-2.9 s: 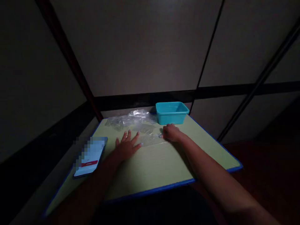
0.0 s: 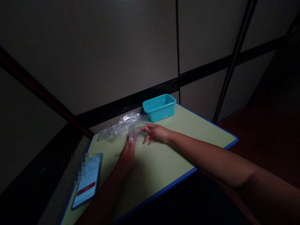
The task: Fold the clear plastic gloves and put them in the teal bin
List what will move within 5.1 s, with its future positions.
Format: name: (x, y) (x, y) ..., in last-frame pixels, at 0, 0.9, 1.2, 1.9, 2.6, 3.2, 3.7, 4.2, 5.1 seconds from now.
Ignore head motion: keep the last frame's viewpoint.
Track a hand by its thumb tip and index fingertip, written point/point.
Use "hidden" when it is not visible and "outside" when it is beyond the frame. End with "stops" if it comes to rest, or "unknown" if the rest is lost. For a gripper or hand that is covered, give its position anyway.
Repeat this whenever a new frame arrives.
clear plastic glove: (135, 132) (138, 139) (139, 142) (141, 148) (142, 150) (142, 151) (143, 151) (143, 152) (148, 153)
left hand: (133, 140)/(136, 132) (141, 145)/(146, 137) unknown
right hand: (144, 129)/(142, 131) (145, 149)/(143, 147) (145, 147)/(147, 146) (149, 150)/(151, 148) (148, 149)/(149, 147) (147, 146)/(151, 146) (149, 147)/(152, 147) (150, 148)/(153, 147) (151, 147)/(152, 144)

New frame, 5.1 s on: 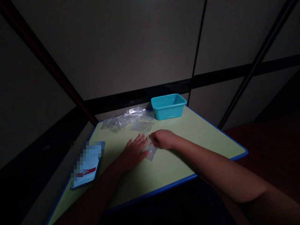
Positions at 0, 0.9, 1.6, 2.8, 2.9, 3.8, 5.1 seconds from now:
left hand: (148, 151)/(149, 138) (153, 158)/(150, 137) (150, 152)/(147, 136) (150, 154)/(151, 154) (150, 156)/(153, 154) (151, 152)/(155, 148) (152, 156)/(149, 133)
right hand: (153, 144)/(155, 141) (154, 153)/(147, 133) (155, 130)/(151, 130) (159, 140)/(161, 144) (161, 138)/(162, 142) (161, 144)/(161, 144) (153, 148)/(149, 138)

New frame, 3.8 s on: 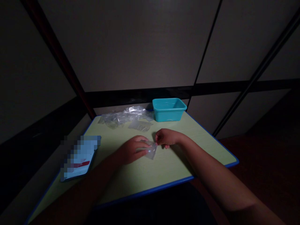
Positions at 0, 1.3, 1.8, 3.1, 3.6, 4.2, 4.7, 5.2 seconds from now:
clear plastic glove: (150, 149) (149, 146) (148, 145) (146, 146) (146, 148) (147, 146) (148, 142) (149, 137)
left hand: (147, 152)/(151, 149) (148, 156)/(148, 133) (147, 142)/(145, 145) (146, 142)/(150, 143) (147, 143)/(150, 146) (146, 144)/(150, 144) (146, 144)/(147, 144) (140, 135)/(139, 135)
right hand: (157, 145)/(158, 145) (150, 147)/(148, 138) (150, 141)/(149, 133) (151, 129)/(152, 124) (149, 129)/(154, 136) (152, 128)/(153, 131) (152, 125)/(154, 128) (155, 123)/(154, 125)

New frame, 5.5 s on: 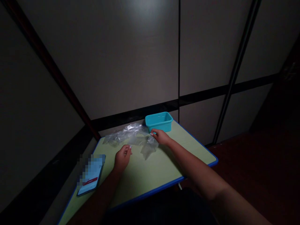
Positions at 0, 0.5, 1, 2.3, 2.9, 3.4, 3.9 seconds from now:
clear plastic glove: (150, 147) (175, 140) (176, 140) (178, 138) (148, 147) (146, 143) (148, 154)
teal plastic bin: (159, 122) (159, 122) (156, 121) (148, 158) stops
left hand: (131, 148)/(131, 148) (143, 122)/(141, 123) (150, 121)/(149, 119) (123, 155)/(119, 149) (153, 131)/(155, 123) (148, 139)/(149, 139) (146, 152)/(145, 155)
right hand: (152, 135)/(152, 136) (180, 130)/(180, 132) (179, 130)/(180, 132) (181, 128)/(182, 129) (145, 123)/(146, 125) (149, 122)/(149, 124) (168, 122)/(168, 126)

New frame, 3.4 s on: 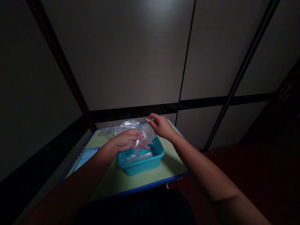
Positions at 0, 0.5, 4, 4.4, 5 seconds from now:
clear plastic glove: (142, 141) (142, 152) (138, 154) stops
teal plastic bin: (141, 156) (141, 156) (141, 156) (141, 153) (147, 151)
left hand: (144, 137)/(145, 137) (141, 150)/(139, 152) (130, 146)/(134, 141) (115, 147)/(124, 145) (131, 154)/(130, 146)
right hand: (147, 121)/(147, 123) (165, 124)/(164, 128) (155, 142)/(148, 146) (158, 145)/(158, 143) (163, 146)/(160, 143)

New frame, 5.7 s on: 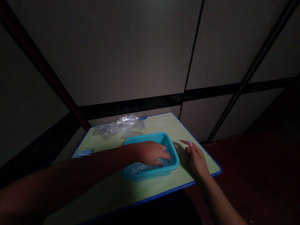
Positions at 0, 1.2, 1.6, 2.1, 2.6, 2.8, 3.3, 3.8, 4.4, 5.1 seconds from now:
clear plastic glove: (143, 166) (155, 161) (153, 162) (149, 163) (150, 163) (149, 163) (145, 160) (145, 160) (145, 160) hidden
teal plastic bin: (150, 156) (150, 156) (150, 156) (150, 156) (150, 156) (150, 156) (150, 156) (150, 156) (152, 148) (162, 116)
left hand: (163, 165)/(170, 162) (152, 164)/(159, 157) (143, 168)/(148, 168) (146, 165)/(150, 165) (162, 156)/(156, 165) (161, 159)/(156, 167) (154, 154)/(153, 158) (123, 143)/(129, 146) (121, 139)/(122, 143) (132, 152)/(133, 144)

